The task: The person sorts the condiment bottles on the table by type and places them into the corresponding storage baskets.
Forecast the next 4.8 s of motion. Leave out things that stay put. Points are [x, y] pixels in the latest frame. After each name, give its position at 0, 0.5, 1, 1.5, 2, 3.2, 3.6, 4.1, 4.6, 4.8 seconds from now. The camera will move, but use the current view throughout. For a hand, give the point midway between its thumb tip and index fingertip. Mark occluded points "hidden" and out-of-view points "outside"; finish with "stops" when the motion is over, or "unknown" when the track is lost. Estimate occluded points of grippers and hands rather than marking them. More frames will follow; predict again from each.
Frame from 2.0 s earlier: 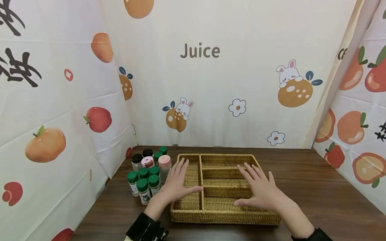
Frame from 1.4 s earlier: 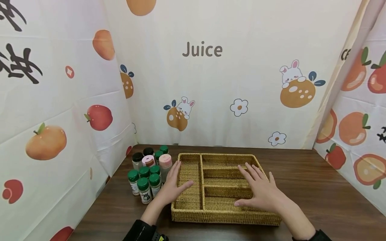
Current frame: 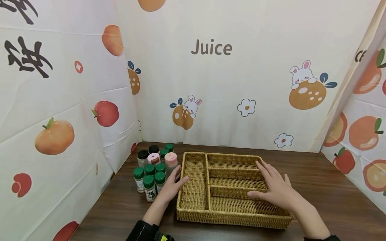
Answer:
left hand: [184, 171] [184, 171] [183, 172] [183, 173] [184, 172] [184, 173] [186, 172] [193, 171] [198, 175] [198, 175]

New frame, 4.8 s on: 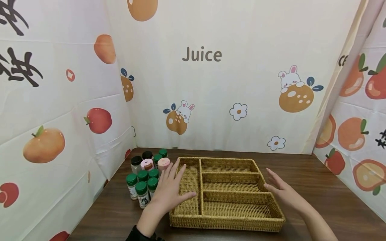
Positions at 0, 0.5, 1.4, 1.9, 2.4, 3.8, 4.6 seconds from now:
green-capped spice bottle with bold black label lettering: [142, 195] [142, 195] [142, 195] [142, 195] [143, 200] [199, 160] [207, 158]
right hand: [266, 178] [269, 187] [267, 186] [268, 185] [270, 186] stops

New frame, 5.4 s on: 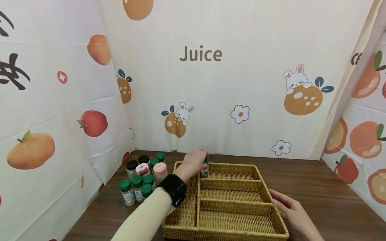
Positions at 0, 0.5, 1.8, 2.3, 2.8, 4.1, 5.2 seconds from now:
green-capped spice bottle with white label: hidden hidden [129, 191] [124, 189] [125, 181] [153, 164] [201, 166]
left hand: [207, 166] [203, 157] [130, 186] [125, 183] [127, 174] [154, 158] [205, 160]

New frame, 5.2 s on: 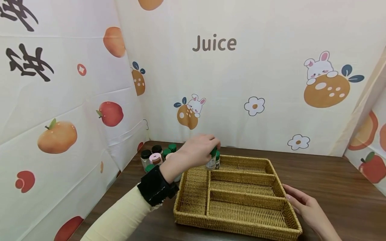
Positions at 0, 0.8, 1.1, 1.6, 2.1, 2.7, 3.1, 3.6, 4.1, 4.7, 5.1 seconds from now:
green-capped spice bottle with white label: [211, 159] [227, 159] [225, 162] [225, 162] [228, 164] stops
green-capped bottle of yellowish spice: [160, 183] [160, 183] [160, 183] [160, 183] [160, 183] [160, 183] [160, 183] [163, 188] [163, 189] [168, 176] [185, 168]
left hand: [215, 153] [229, 156] [229, 157] [229, 161] [226, 153] [173, 157] [159, 178] [161, 183] [162, 184] [166, 169] [185, 161]

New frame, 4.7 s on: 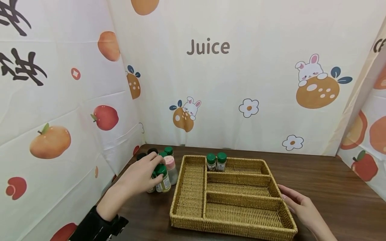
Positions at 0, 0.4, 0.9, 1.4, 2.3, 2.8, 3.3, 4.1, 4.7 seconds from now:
green-capped bottle of yellowish spice: [163, 179] [180, 169] [216, 168] [231, 156] [231, 163] stops
left hand: [162, 172] [181, 163] [220, 160] [234, 150] [233, 157] [233, 158] [230, 157] [222, 156] [211, 153]

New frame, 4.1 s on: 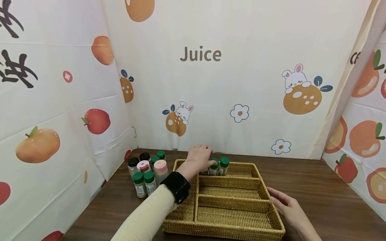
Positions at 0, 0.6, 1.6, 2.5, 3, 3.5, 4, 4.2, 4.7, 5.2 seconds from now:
green-capped bottle of pale seasoning: [150, 183] [150, 183] [150, 183] [150, 183] [150, 183] [150, 184] [149, 189] [151, 190] [155, 185] [159, 177]
left hand: [214, 160] [204, 157] [171, 158] [153, 176] [152, 178] [152, 179] [154, 182] [155, 182] [161, 176] [167, 169]

